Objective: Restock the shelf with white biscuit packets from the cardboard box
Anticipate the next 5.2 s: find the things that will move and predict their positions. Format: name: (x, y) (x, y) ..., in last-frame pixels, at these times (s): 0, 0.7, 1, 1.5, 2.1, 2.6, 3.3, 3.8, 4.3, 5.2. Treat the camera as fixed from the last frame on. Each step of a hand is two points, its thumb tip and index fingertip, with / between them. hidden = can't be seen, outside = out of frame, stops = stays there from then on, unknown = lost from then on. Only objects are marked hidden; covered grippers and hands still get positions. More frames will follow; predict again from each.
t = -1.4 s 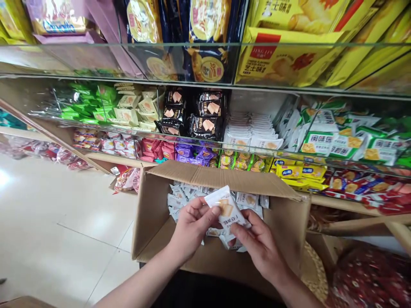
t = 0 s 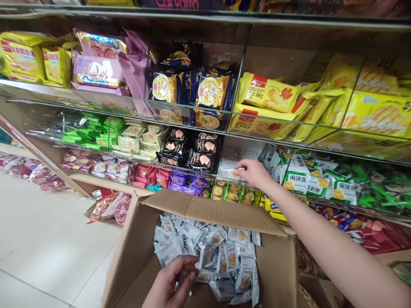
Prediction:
white biscuit packets: hidden hidden hidden hidden (209, 254) (220, 262) (257, 173) (253, 176) (252, 175) (259, 180)
left hand: (196, 274)/(200, 264) (200, 277)/(204, 279) (200, 280)/(204, 277) (191, 273)/(200, 254) (207, 259)/(208, 256) (218, 261)/(215, 244) (213, 270)/(211, 255) (208, 276)/(209, 269) (210, 285)/(211, 285) (188, 273)/(195, 256)
right hand: (236, 172)/(236, 171) (236, 172)/(234, 173) (235, 171)/(232, 170) (232, 231)/(226, 232) (214, 261)/(212, 247) (237, 253)/(234, 264) (262, 172)/(255, 165) (255, 176)/(251, 171) (257, 177)/(248, 168) (239, 246)/(226, 227)

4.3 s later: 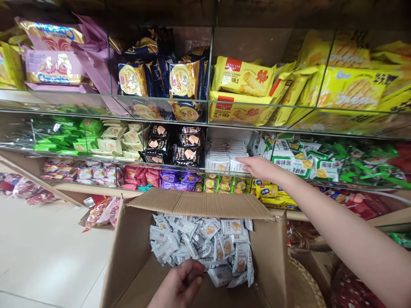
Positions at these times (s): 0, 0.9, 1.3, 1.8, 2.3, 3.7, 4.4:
white biscuit packets: hidden hidden (207, 259) (206, 231) (196, 252) hidden hidden
left hand: (203, 277)/(205, 276) (184, 268)/(191, 251) (201, 264)/(202, 239) (195, 230)/(194, 216) (190, 240)/(184, 199) (176, 197)/(178, 202) (175, 197)/(178, 202)
right hand: (245, 166)/(236, 159) (232, 235)/(219, 219) (215, 263)/(209, 245) (222, 245)/(221, 243) (226, 277)/(216, 264) (219, 131)/(221, 127) (219, 132)/(220, 128)

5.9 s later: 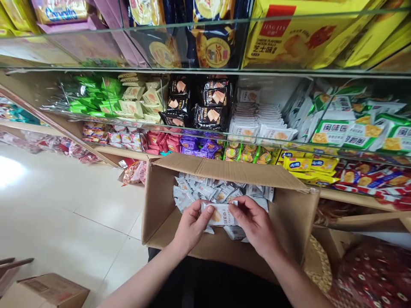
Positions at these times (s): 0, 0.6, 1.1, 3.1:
white biscuit packets: (220, 214) (223, 208) (228, 219) (260, 109)
left hand: (214, 206)/(215, 212) (203, 196)/(211, 213) (236, 228)/(239, 225) (208, 208)/(215, 204)
right hand: (231, 205)/(231, 208) (245, 191)/(240, 203) (238, 201)/(232, 204) (266, 111)/(271, 115)

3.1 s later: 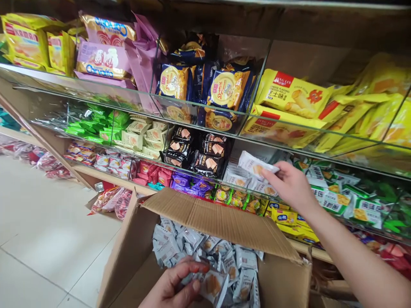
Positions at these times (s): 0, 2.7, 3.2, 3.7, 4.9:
white biscuit packets: (211, 285) hidden hidden (205, 256) (235, 260)
right hand: (262, 170)/(266, 174) (241, 140)/(243, 134) (242, 137)/(243, 134) (243, 157)/(245, 163) (250, 261)/(242, 239)

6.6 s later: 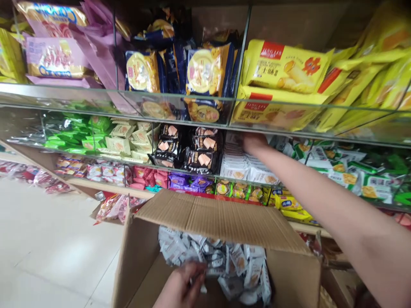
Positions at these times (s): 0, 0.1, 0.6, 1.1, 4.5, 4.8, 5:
left hand: (204, 275)/(210, 274) (200, 271)/(208, 261) (207, 298)/(215, 287) (205, 259)/(208, 250) unknown

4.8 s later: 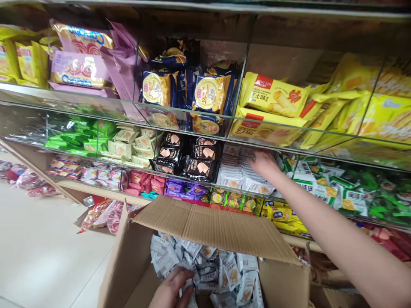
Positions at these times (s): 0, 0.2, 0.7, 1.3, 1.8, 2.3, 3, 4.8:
white biscuit packets: hidden hidden hidden (228, 302) outside outside (249, 162) hidden
left hand: (189, 287)/(196, 276) (186, 299)/(198, 278) outside/(201, 288) outside/(222, 275) outside/(230, 274) outside unknown
right hand: (250, 159)/(249, 155) (245, 228)/(239, 225) (229, 275)/(218, 270) (238, 280)/(235, 285) (243, 283)/(241, 292) (242, 284)/outside (257, 164)/(255, 161) (251, 156)/(253, 150)

